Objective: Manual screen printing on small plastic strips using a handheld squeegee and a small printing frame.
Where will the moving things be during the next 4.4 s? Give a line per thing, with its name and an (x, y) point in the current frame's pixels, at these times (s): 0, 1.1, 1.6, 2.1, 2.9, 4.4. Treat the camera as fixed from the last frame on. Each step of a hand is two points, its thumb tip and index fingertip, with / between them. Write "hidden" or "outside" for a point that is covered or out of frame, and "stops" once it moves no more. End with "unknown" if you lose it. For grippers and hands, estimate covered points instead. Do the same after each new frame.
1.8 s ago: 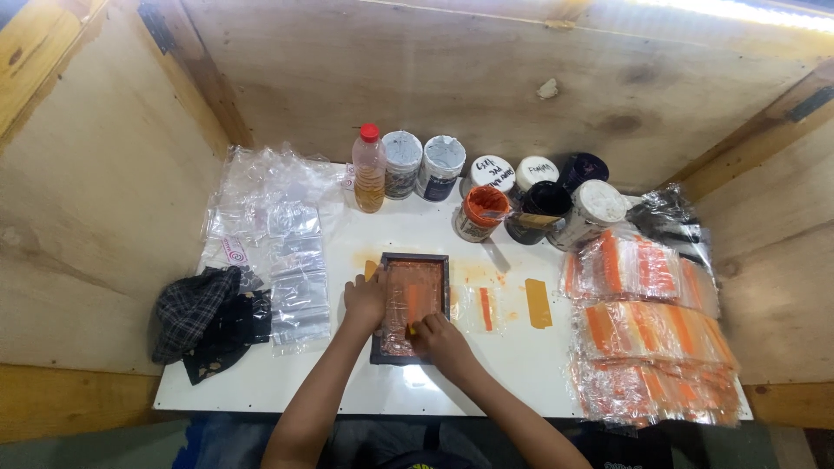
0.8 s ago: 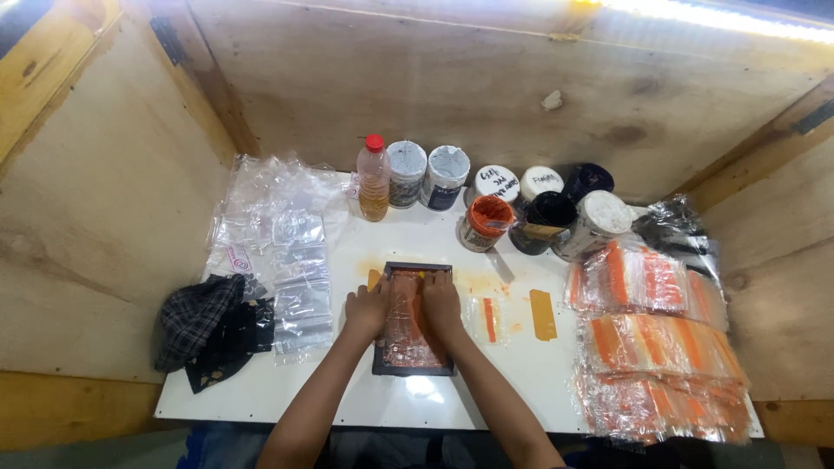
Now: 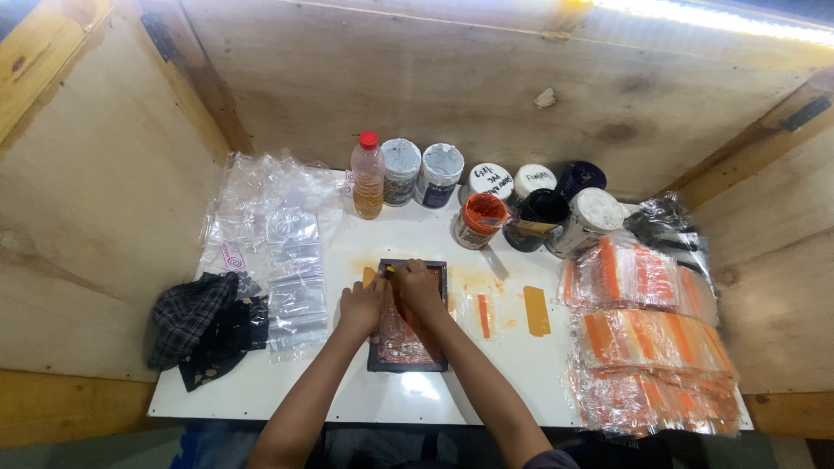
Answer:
small yellow squeegee: (392, 270) (415, 276) (411, 327) (398, 285) (406, 345) (415, 274)
right hand: (397, 273)/(396, 271) (422, 282)/(416, 274) (413, 335)/(411, 326) (405, 286)/(400, 283) (408, 355)/(406, 343) (418, 279)/(416, 272)

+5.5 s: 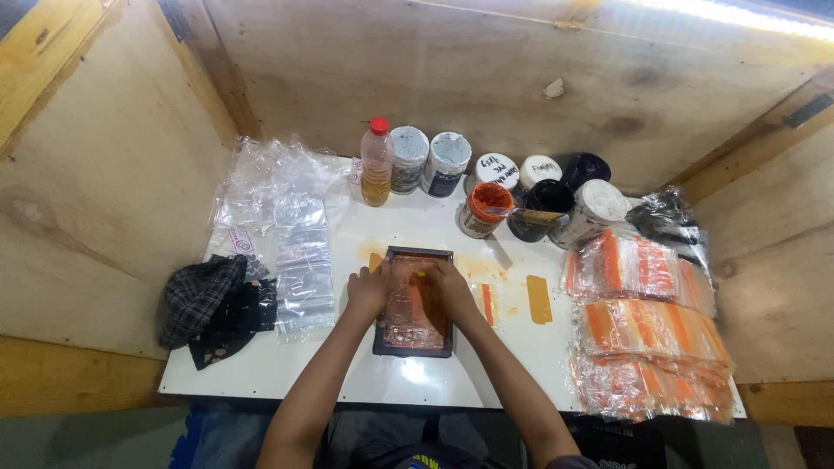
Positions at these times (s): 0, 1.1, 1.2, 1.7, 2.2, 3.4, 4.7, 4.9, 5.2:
small dark screen printing frame with orange ink: (414, 301) (414, 302) (414, 303) (413, 302) (411, 301) (414, 303) (419, 300) (417, 301) (366, 291)
small yellow squeegee: (420, 274) (417, 308) (420, 292) (415, 318) (410, 297) (414, 253) (418, 251) (418, 249) (358, 237)
clear plastic strip with orange stripes: (485, 302) (485, 302) (485, 302) (485, 302) (485, 302) (485, 302) (478, 304) (478, 305) (454, 302)
left hand: (374, 310)/(384, 264) (372, 306)/(385, 268) (373, 307)/(384, 268) (374, 302)/(384, 270) (372, 311)/(383, 278) (375, 305)/(384, 268) (392, 304)/(384, 286) (391, 302)/(382, 285) (339, 301)/(326, 284)
right hand: (426, 280)/(423, 274) (413, 318)/(413, 309) (425, 299)/(422, 293) (416, 327)/(416, 318) (408, 303)/(405, 297) (418, 241)/(424, 250) (517, 333)/(503, 320) (514, 332)/(503, 318) (510, 326)/(503, 318)

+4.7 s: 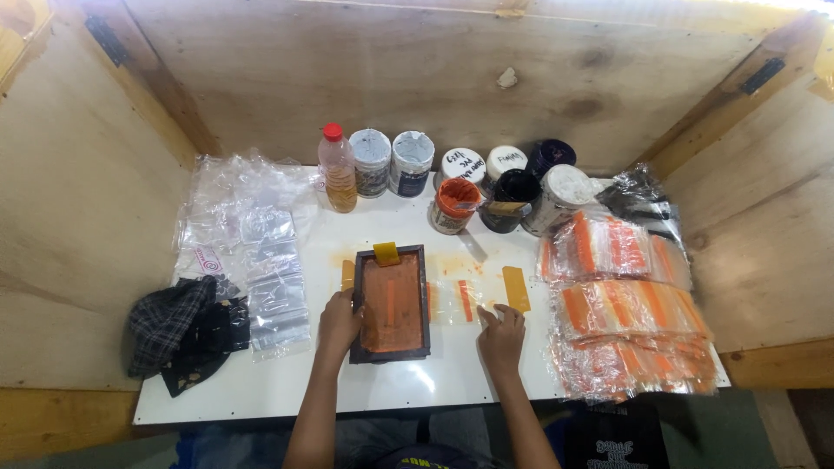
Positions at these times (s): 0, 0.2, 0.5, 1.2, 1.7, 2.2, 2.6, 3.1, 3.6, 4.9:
small dark screen printing frame with orange ink: (391, 304) (390, 304) (337, 299) (309, 313) (311, 315) (372, 309) (384, 304) stops
small yellow squeegee: (386, 254) (385, 252) (323, 246) (292, 257) (295, 259) (366, 256) (379, 252) (378, 255) (378, 255) (381, 310)
clear plastic strip with orange stripes: (451, 301) (451, 302) (427, 301) (426, 304) (439, 300) (451, 298) (451, 298) (451, 298) (441, 301) (441, 301)
left hand: (363, 310)/(355, 293) (362, 308)/(353, 291) (309, 313)/(295, 297) (276, 324)/(260, 307) (278, 327)/(262, 306) (343, 314)/(333, 294) (354, 309)/(345, 291) (356, 310)/(344, 287) (354, 311)/(353, 285) (341, 328)/(351, 295)
right hand: (494, 325)/(480, 313) (492, 325)/(479, 312) (486, 319)/(479, 312) (480, 315)/(479, 312) (496, 310)/(495, 303) (507, 309)/(507, 298) (507, 308)/(507, 298) (508, 308)/(507, 299) (445, 277)/(441, 266) (382, 322)/(382, 312)

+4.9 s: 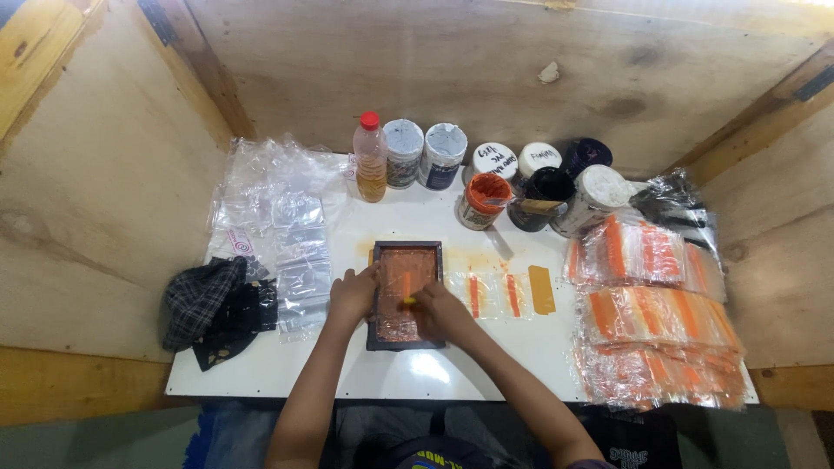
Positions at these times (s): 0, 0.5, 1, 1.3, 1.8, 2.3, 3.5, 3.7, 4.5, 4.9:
small yellow squeegee: (408, 301) (395, 258) (406, 318) (405, 329) (401, 283) (402, 264) (406, 261) (400, 288) (395, 258) (392, 290)
right hand: (407, 313)/(407, 304) (407, 262)/(400, 257) (412, 328)/(410, 318) (409, 338)/(409, 332) (413, 291)/(409, 285) (408, 272)/(408, 262) (417, 269)/(411, 261) (408, 306)/(403, 289) (407, 264)/(402, 258) (400, 306)/(394, 290)

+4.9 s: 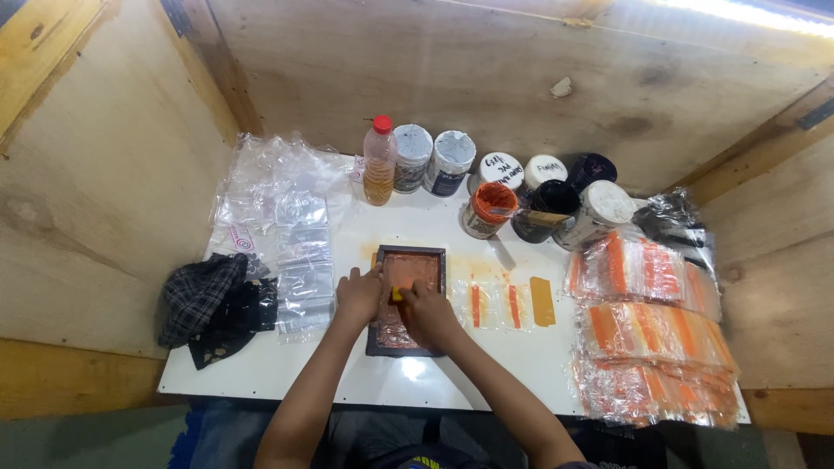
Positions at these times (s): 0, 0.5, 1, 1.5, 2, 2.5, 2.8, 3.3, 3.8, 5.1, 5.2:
small yellow squeegee: (397, 294) (415, 288) (407, 267) (407, 324) (402, 258) (402, 323) (408, 301) (400, 267) (401, 323) (408, 289) (404, 266)
right hand: (404, 311)/(398, 295) (426, 300)/(421, 288) (420, 274)/(413, 269) (409, 333)/(409, 321) (413, 264)/(406, 258) (408, 330)/(404, 320) (415, 307)/(411, 301) (404, 278)/(401, 268) (408, 332)/(404, 319) (417, 299)/(416, 290) (415, 272)/(412, 270)

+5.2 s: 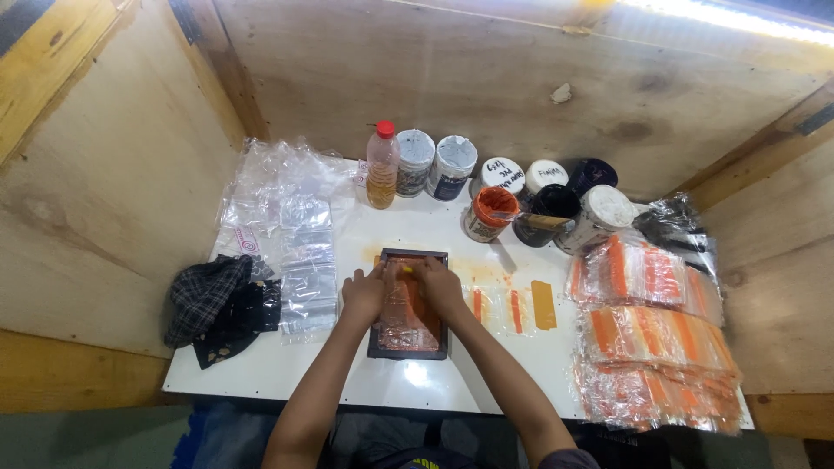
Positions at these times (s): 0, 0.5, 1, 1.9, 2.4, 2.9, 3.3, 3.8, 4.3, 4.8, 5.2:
small yellow squeegee: (407, 268) (397, 284) (413, 308) (412, 320) (405, 258) (397, 309) (409, 307) (412, 279) (412, 328) (397, 269) (396, 326)
right hand: (417, 274)/(414, 272) (409, 292)/(402, 283) (417, 317)/(416, 306) (416, 334)/(414, 320) (417, 265)/(407, 256) (400, 318)/(396, 306) (412, 312)/(406, 306) (422, 288)/(412, 278) (416, 339)/(413, 326) (400, 277)/(395, 268) (400, 332)/(394, 322)

